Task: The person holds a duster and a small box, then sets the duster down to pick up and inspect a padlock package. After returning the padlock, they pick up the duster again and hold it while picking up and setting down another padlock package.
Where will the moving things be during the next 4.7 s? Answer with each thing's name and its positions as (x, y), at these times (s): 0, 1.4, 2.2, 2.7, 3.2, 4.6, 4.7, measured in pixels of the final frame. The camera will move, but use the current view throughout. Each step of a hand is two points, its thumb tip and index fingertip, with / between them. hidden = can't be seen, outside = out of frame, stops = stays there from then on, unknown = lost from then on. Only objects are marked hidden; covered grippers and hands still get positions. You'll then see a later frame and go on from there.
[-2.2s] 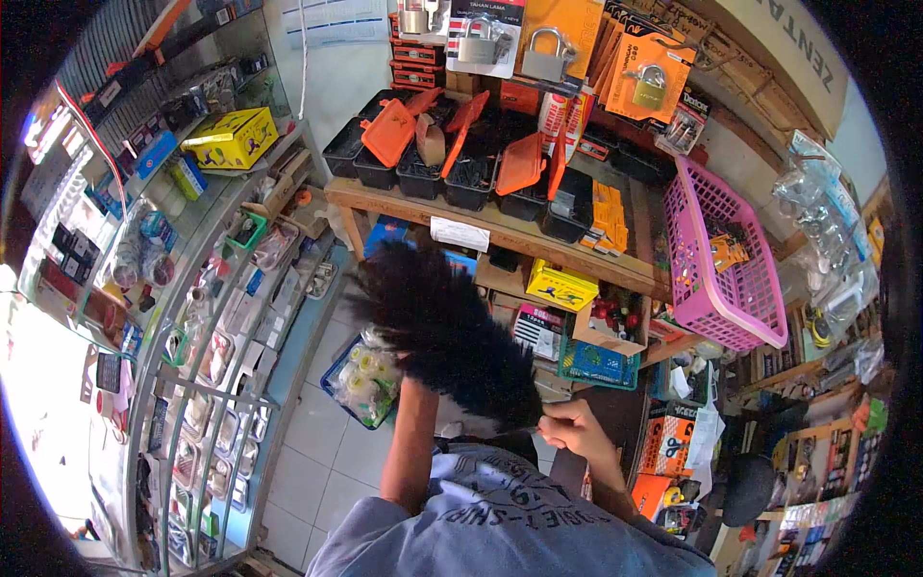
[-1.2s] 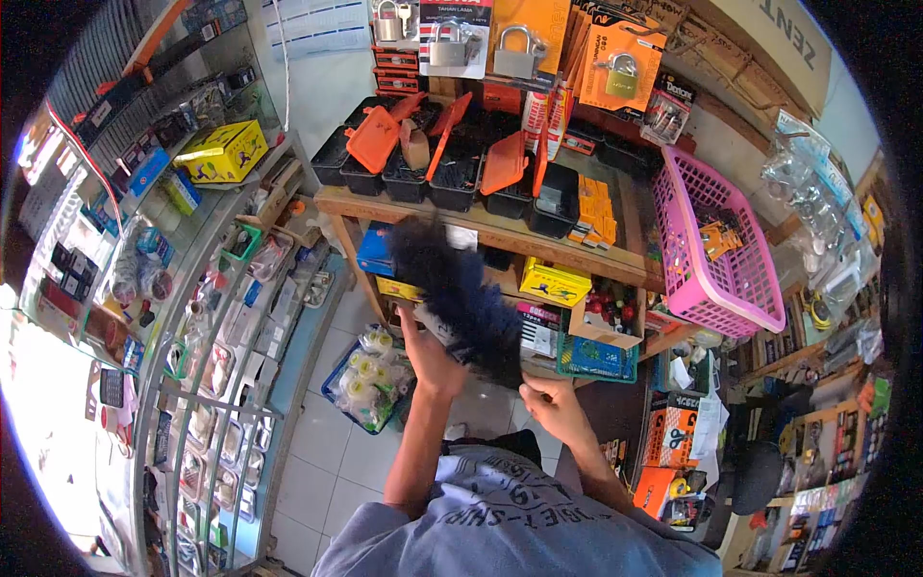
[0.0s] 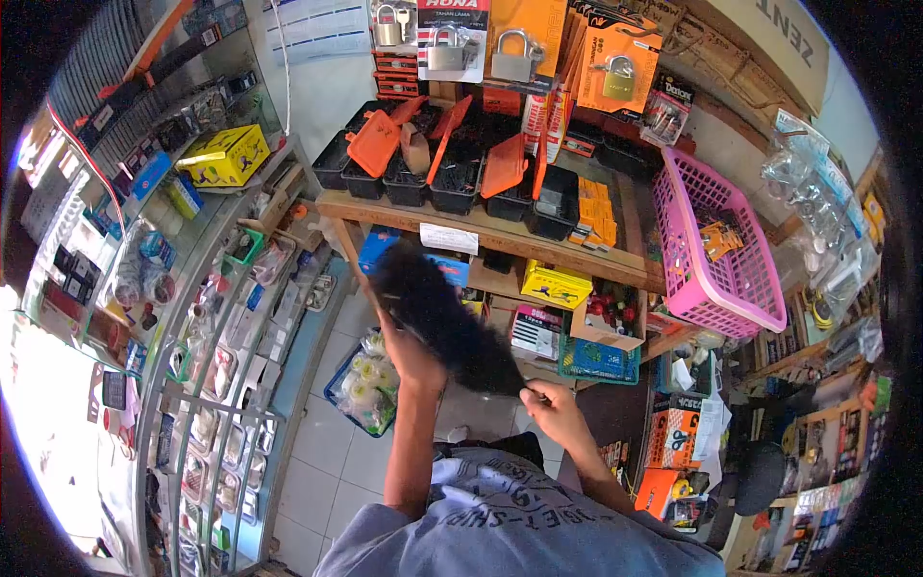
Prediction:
black feather duster with pink handle: (447, 326) (462, 337) (656, 234) (644, 220) (664, 206) stops
small orange padlock package: hidden (399, 321) (415, 314) (468, 309) (606, 286) (658, 96) (653, 90)
left hand: (385, 304)/(427, 276) (366, 301)/(412, 274) (373, 297)/(415, 288) (448, 293)/(452, 287) (589, 259)/(597, 255) (607, 40)/(603, 10) (605, 40)/(603, 10)
right hand: (520, 396)/(528, 410) (531, 407)/(539, 420) (650, 323)/(645, 324) (634, 288)/(651, 264) (585, 325)/(582, 323) (664, 124)/(642, 130) (658, 114)/(639, 127)

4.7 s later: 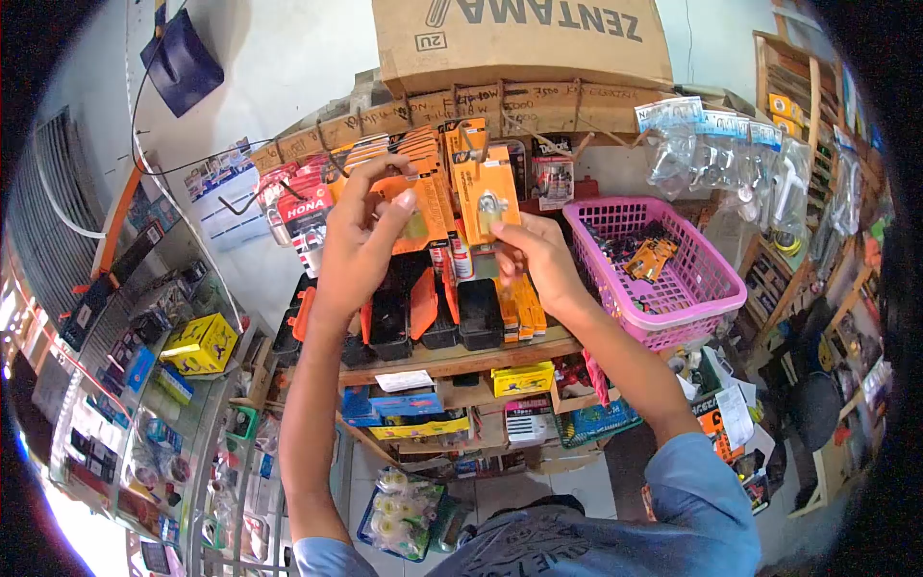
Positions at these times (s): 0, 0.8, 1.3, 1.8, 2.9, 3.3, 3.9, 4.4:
black feather duster with pink handle: (565, 267) (565, 267) (565, 267) (565, 267) (565, 267) (564, 282) (517, 401) (457, 454)
small orange padlock package: (486, 199) (476, 151) (476, 151) (476, 151) (476, 151) (476, 151) (476, 151) hidden
small orange padlock package: hidden (666, 248) (649, 258) (650, 255) (603, 400) (456, 450) (406, 456) (377, 457)
left hand: (409, 199)/(403, 165) (424, 202)/(406, 145) (450, 193)/(413, 147) (541, 351)/(526, 333) (566, 403)/(611, 402) (419, 449)/(456, 431) (377, 452)/(406, 429) (365, 450)/(385, 419)
right hand: (496, 221)/(488, 239) (573, 290)/(576, 282) (651, 255)/(663, 253) (653, 245)/(653, 243) (634, 370)/(631, 359) (596, 365)/(579, 369) (579, 493)/(562, 488) (573, 494)/(562, 482)

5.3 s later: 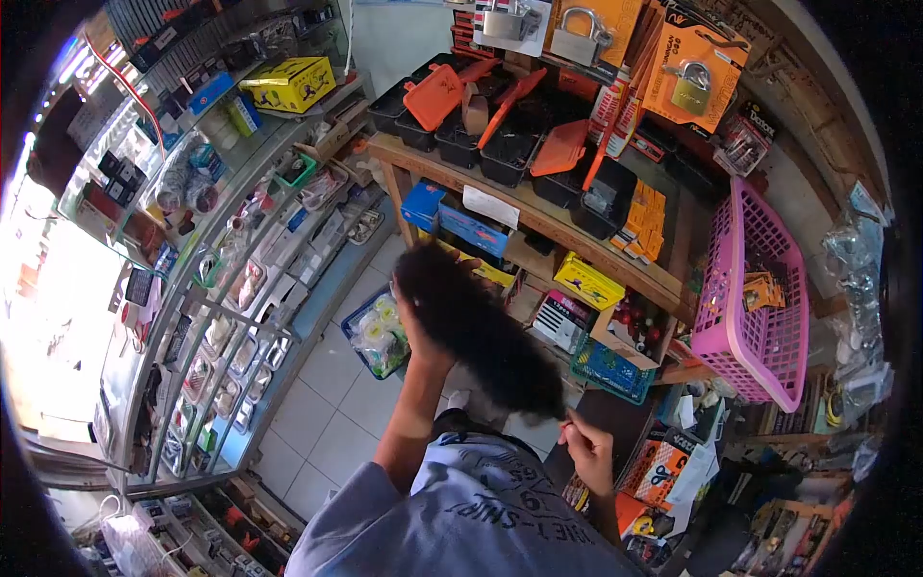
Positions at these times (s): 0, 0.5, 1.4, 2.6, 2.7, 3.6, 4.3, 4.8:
black feather duster with pink handle: (480, 335) (499, 324) (495, 327) (489, 335) (492, 324) (500, 334) (491, 338) (487, 329)
small orange padlock package: (429, 291) (429, 299) (432, 300) hidden hidden hidden (433, 260) (431, 298)
left hand: (406, 277)/(450, 251) (407, 279)/(445, 254) (418, 278)/(455, 256) (428, 282)/(460, 258) (421, 277)/(460, 252) (437, 285)/(484, 260) (423, 265)/(476, 246) (510, 298)/(507, 267)

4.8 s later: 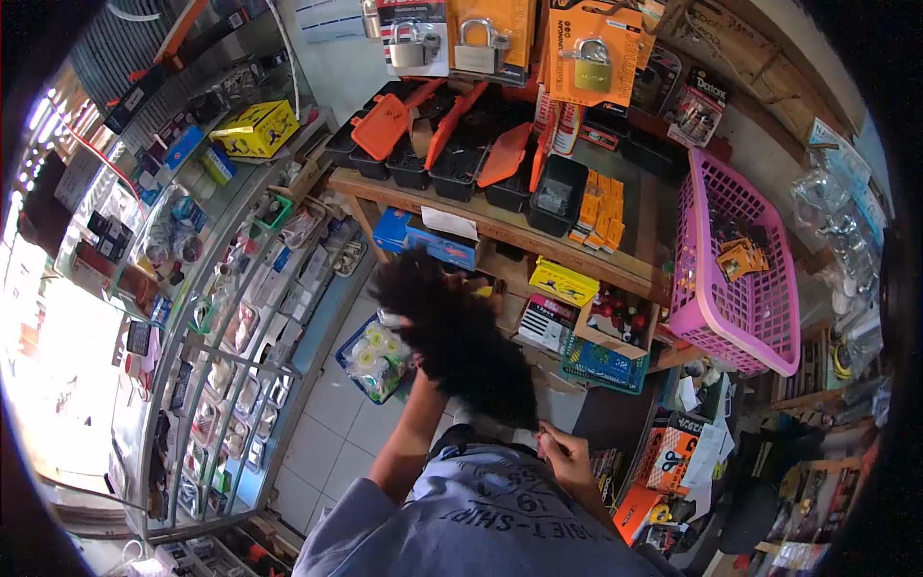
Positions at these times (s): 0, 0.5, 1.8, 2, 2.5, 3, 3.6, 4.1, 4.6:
black feather duster with pink handle: (459, 340) (454, 346) (467, 328) (465, 355) (458, 364) (455, 364) (463, 337) (465, 335) (489, 317)
small orange padlock package: (392, 317) hidden hidden (379, 293) (370, 286) (357, 277) (378, 273) hidden hidden
left hand: (467, 308)/(461, 279) (425, 304)/(455, 280) (392, 295)/(430, 270) (363, 289)/(405, 263) (338, 287)/(383, 253) (346, 300)/(393, 280) (370, 300)/(408, 282) (419, 299)/(451, 269) (413, 260)/(466, 234)
right hand: (543, 439)/(537, 425) (542, 439)/(536, 426) (559, 426)/(551, 412) (551, 437)/(544, 420) (555, 439)/(548, 427) (554, 437)/(548, 419) (551, 429)/(546, 413) (561, 430)/(555, 412) (577, 423)/(575, 401)

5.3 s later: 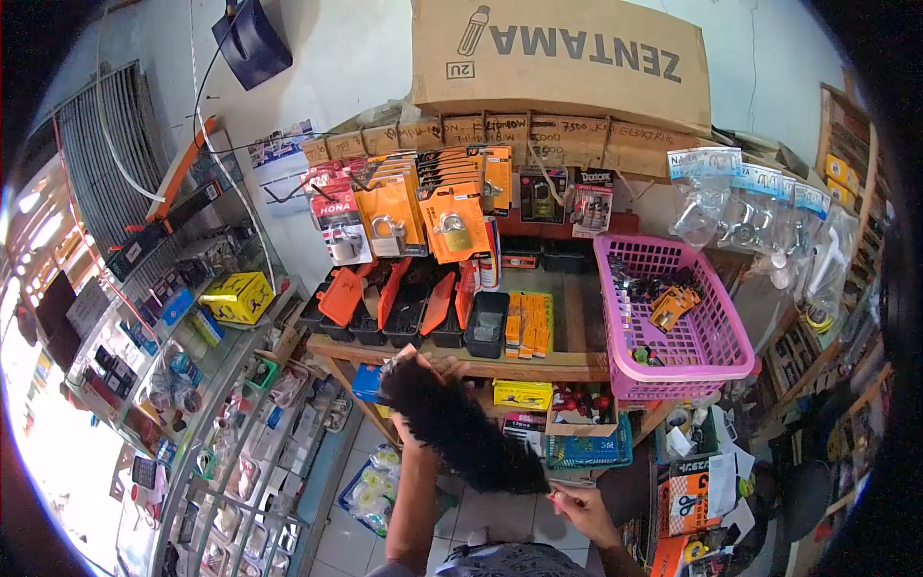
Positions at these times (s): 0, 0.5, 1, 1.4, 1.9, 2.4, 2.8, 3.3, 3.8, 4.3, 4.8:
black feather duster with pink handle: (461, 428) (471, 419) (472, 411) (460, 425) (495, 397) (459, 416) (444, 431) (447, 410) (459, 404) (465, 438) (472, 426)
small orange padlock package: (405, 358) (394, 369) (389, 369) (431, 361) (425, 387) (398, 390) (401, 372) (398, 381) (395, 389) (393, 397) (405, 403)
left hand: (408, 380)/(432, 355) (401, 368)/(444, 342) (402, 367)/(443, 341) (437, 375)/(461, 349) (407, 373)/(427, 360) (378, 389)/(408, 360) (371, 400)/(412, 367) (438, 423)/(465, 400) (436, 417)/(466, 398) (377, 398)/(405, 374) (374, 392)/(399, 367)
right hand: (558, 494)/(551, 484) (569, 485)/(562, 474) (566, 486)/(558, 478) (562, 492)/(554, 486) (577, 485)/(563, 494) (544, 497)/(536, 499) (539, 500)/(536, 488) (534, 486)/(527, 476) (531, 485)/(527, 487) (548, 505)/(541, 504) (552, 499)/(544, 489)

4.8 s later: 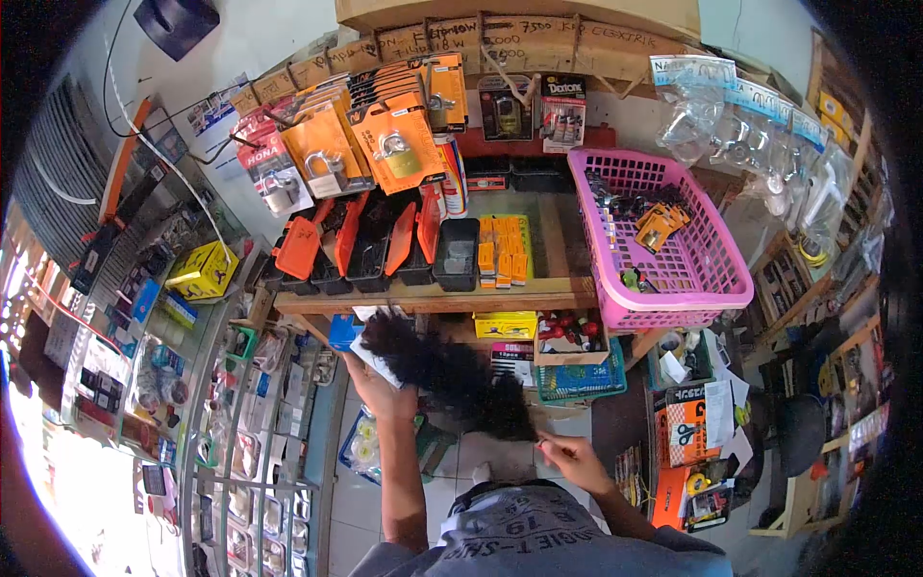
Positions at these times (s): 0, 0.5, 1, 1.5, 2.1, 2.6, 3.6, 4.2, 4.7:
black feather duster with pink handle: (450, 378) (565, 246) (572, 249) stops
small orange padlock package: (375, 358) (400, 363) (425, 384) (512, 319) (432, 178) (435, 153) (450, 97) stops
left hand: (342, 350)/(366, 317) (367, 355)/(387, 334) (403, 363)/(413, 361) (438, 272)/(420, 241) (357, 127)/(356, 111) (350, 142)/(344, 116) (373, 132)/(369, 103) (385, 122)/(381, 101) (389, 163)/(356, 124)
right hand: (548, 443)/(539, 432) (579, 356)/(585, 331) (552, 396)/(572, 358) (518, 347)/(508, 331) (446, 211)/(437, 203) (446, 168)/(438, 172) (632, 215)/(651, 224) (660, 234)/(663, 225) (675, 235)/(681, 228)

